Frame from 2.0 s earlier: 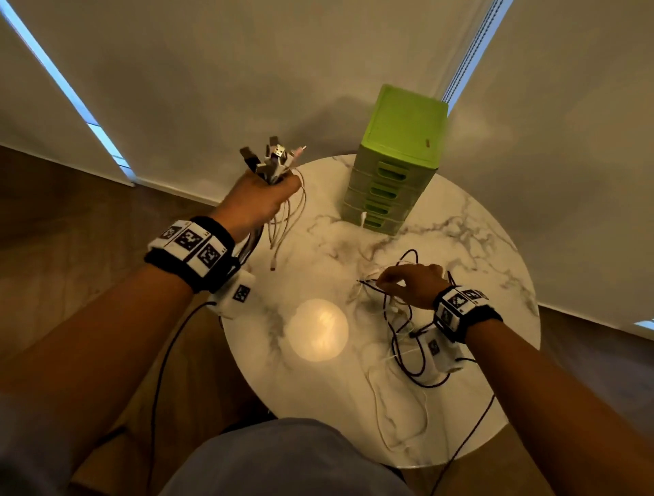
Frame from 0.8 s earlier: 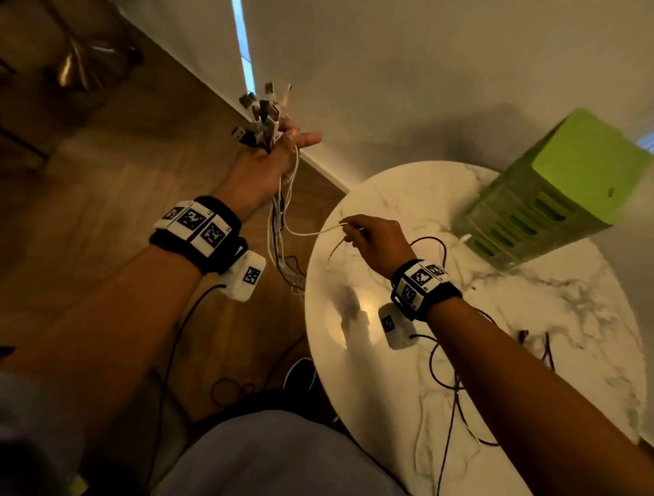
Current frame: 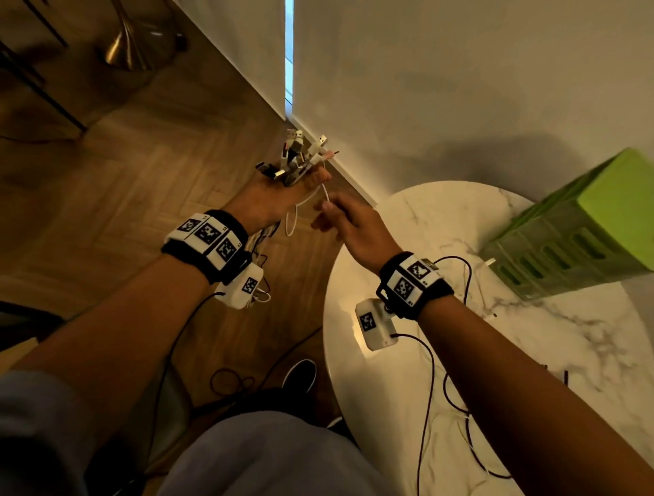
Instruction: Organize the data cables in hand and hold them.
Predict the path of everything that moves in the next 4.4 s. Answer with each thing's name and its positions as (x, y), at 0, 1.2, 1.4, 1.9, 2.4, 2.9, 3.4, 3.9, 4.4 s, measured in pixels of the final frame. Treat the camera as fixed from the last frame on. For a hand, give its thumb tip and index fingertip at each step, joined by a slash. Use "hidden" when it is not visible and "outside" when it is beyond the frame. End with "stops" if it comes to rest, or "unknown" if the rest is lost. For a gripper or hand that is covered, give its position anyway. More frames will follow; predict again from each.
bundle of black and white data cables: (288, 182) (259, 174) (260, 172) (295, 173) (316, 194) (349, 171) (389, 163) (367, 206) (385, 222)
left hand: (323, 171)/(329, 168) (274, 118)/(297, 153) (275, 119)/(294, 154) (325, 163)/(330, 169) (352, 177)/(334, 158) (314, 276)/(315, 273) (335, 263)/(326, 223) (386, 191)/(400, 190) (422, 211)/(397, 244)
right hand: (326, 203)/(318, 209) (336, 203)/(321, 230) (312, 257)/(325, 255) (283, 196)/(278, 177) (297, 200)/(297, 215) (335, 169)/(350, 179) (376, 149)/(388, 152) (347, 243)/(352, 241) (336, 258)/(348, 280)

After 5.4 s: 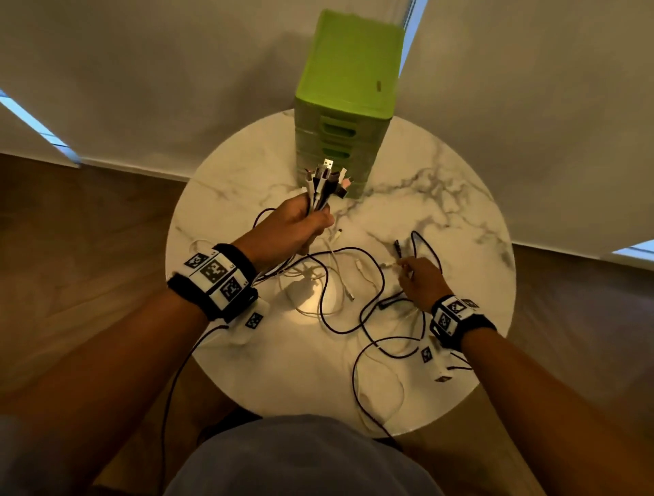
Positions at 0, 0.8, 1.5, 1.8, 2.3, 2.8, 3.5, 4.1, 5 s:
bundle of black and white data cables: (317, 205) (310, 193) (259, 181) (269, 189) (279, 171) (188, 126) (255, 160) (278, 182) (219, 135)
white USB cable: (388, 302) (407, 215) (311, 247) (298, 216) (283, 243) (280, 267) (275, 260) (302, 213) (317, 244)
left hand: (327, 216)/(322, 220) (334, 202)/(330, 202) (283, 153)/(274, 175) (283, 154)/(301, 177) (298, 157)/(304, 185) (188, 76)/(204, 119) (266, 138)/(288, 167) (293, 164)/(308, 198) (233, 111)/(240, 93)
right hand: (403, 279)/(400, 267) (391, 155)/(395, 151) (328, 218)/(324, 242) (325, 184)/(318, 208) (299, 209)/(300, 235) (344, 271)/(353, 292) (303, 243)/(311, 271) (332, 183)/(331, 212) (347, 246)/(345, 262)

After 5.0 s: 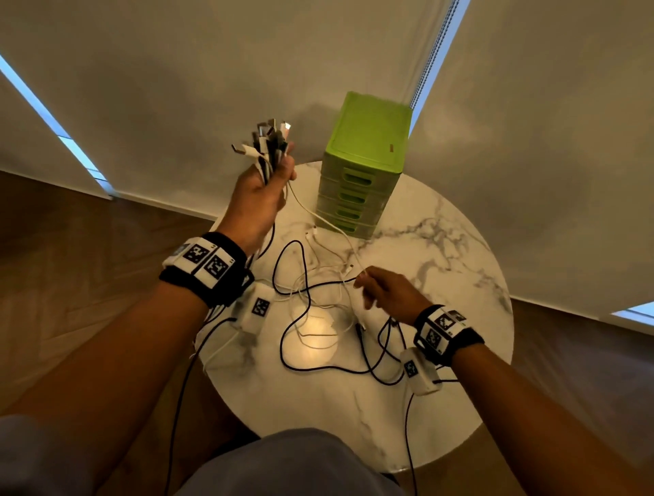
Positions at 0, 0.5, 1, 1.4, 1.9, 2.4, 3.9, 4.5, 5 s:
bundle of black and white data cables: (270, 174) (238, 198) (77, 261) (42, 299) outside outside (70, 261) (124, 207) (122, 287)
white USB cable: (349, 251) (313, 253) (173, 278) (92, 309) (77, 319) (71, 295) hidden hidden hidden
left hand: (285, 157)/(289, 145) (264, 179)/(269, 167) (100, 226)/(103, 214) (77, 269)/(75, 260) outside/(7, 277) outside/(4, 278) (74, 284)/(64, 296) (141, 351)/(126, 322) (100, 275)/(162, 266)
right hand: (360, 274)/(357, 289) (323, 248)/(319, 253) (202, 302)/(202, 301) (97, 314)/(100, 312) (169, 305)/(153, 294) (91, 308)/(90, 309) (21, 271)/(3, 306) (58, 184)/(71, 200) (138, 315)/(142, 306)

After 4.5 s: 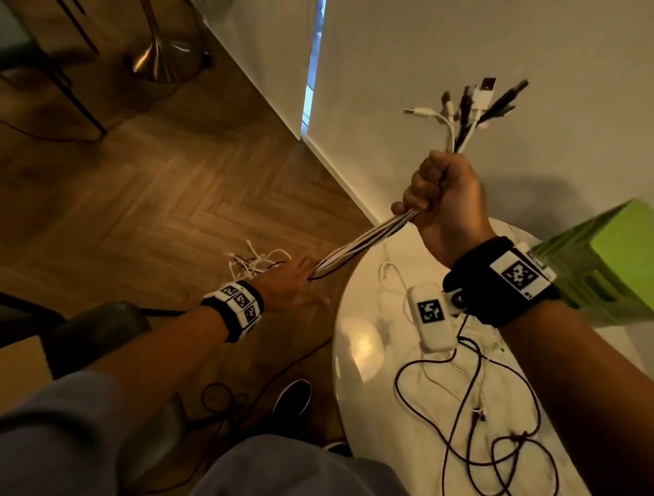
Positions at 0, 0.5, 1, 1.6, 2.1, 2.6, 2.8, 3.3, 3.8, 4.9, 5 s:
bundle of black and white data cables: (429, 194) (405, 261) (417, 300) (497, 285) (516, 299) (507, 306) (512, 310) (521, 317) (547, 322) (542, 306) (540, 305)
white USB cable: (493, 328) (493, 328) (493, 328) (493, 328) (493, 328) (493, 328) (493, 328) (602, 356) (564, 357) (538, 345) (537, 343)
left hand: (333, 299)/(321, 263) (424, 251)/(428, 261) (468, 303)/(465, 326) (530, 296)/(490, 304) (540, 312)/(523, 319) (531, 320)/(522, 321) (535, 325)/(531, 326) (547, 330)/(532, 342) (598, 341)/(540, 345) (584, 317)/(560, 330) (583, 309)/(561, 327)
right hand: (428, 158)/(438, 180) (399, 290)/(403, 285) (359, 331)/(357, 339) (429, 343)/(434, 327) (512, 371)/(508, 375) (506, 353)/(510, 356) (488, 385)/(496, 390) (642, 352)/(643, 359) (558, 356)/(566, 358) (545, 347)/(537, 344) (542, 347)/(535, 360)

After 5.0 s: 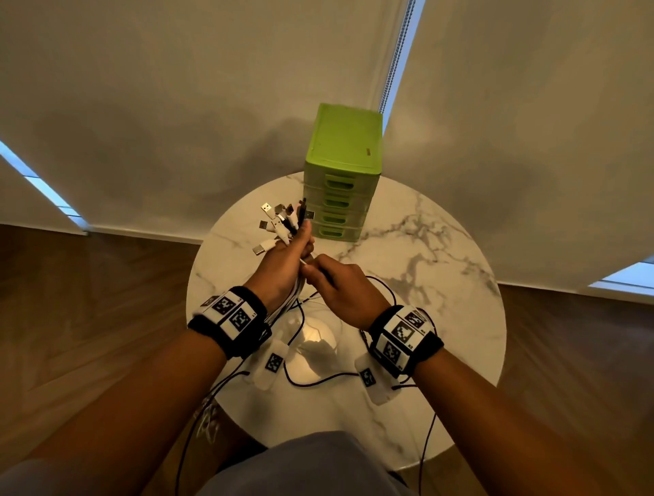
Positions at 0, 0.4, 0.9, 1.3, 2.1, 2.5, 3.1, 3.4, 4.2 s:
bundle of black and white data cables: (290, 237) (298, 236) (262, 216) (250, 204) (236, 196) (275, 213) (226, 194) (238, 205) (207, 218)
white USB cable: (306, 266) (313, 260) (303, 285) (321, 262) (304, 274) (314, 212) (293, 254) (315, 210) (281, 240)
black cable: (327, 353) (327, 353) (327, 353) (327, 353) (327, 353) (335, 312) (312, 331) stops
left hand: (308, 219)/(319, 238) (316, 223)/(327, 246) (273, 188)/(283, 218) (270, 180)/(280, 219) (240, 165)/(250, 188) (291, 202)/(297, 222) (238, 164)/(258, 168) (260, 192)/(267, 197) (229, 207)/(230, 193)
right hand: (306, 268)/(313, 280) (314, 259)/(312, 271) (311, 286)/(319, 316) (333, 259)/(345, 287) (316, 283)/(323, 310) (323, 213)/(322, 237) (304, 276)/(313, 301) (324, 227)/(316, 241) (304, 240)/(299, 243)

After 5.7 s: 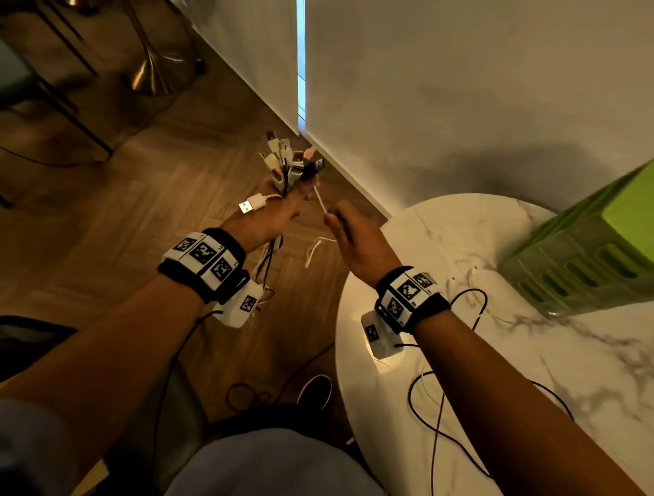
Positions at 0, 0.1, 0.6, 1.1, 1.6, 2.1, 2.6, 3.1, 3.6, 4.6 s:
bundle of black and white data cables: (285, 192) (286, 195) (288, 199) (279, 196) (299, 191) (308, 210) (334, 213) (343, 205) (385, 182) (378, 254)
white USB cable: (325, 212) (333, 217) (309, 226) (324, 228) (292, 284) hidden hidden hidden hidden hidden
left hand: (318, 172)/(315, 190) (313, 173)/(310, 195) (306, 156)/(305, 193) (295, 150)/(289, 195) (324, 165)/(320, 203) (347, 198)/(338, 197) (368, 204)/(368, 178) (384, 188)/(358, 99) (329, 201)/(316, 199) (393, 238)/(414, 234)
right hand: (328, 216)/(328, 226) (334, 224)/(332, 234) (300, 253)/(313, 210) (333, 228)/(330, 242) (284, 255)/(308, 206) (295, 234)/(303, 259) (316, 226)/(322, 235) (328, 227)/(346, 228) (364, 179)/(386, 194) (362, 289)/(363, 284)

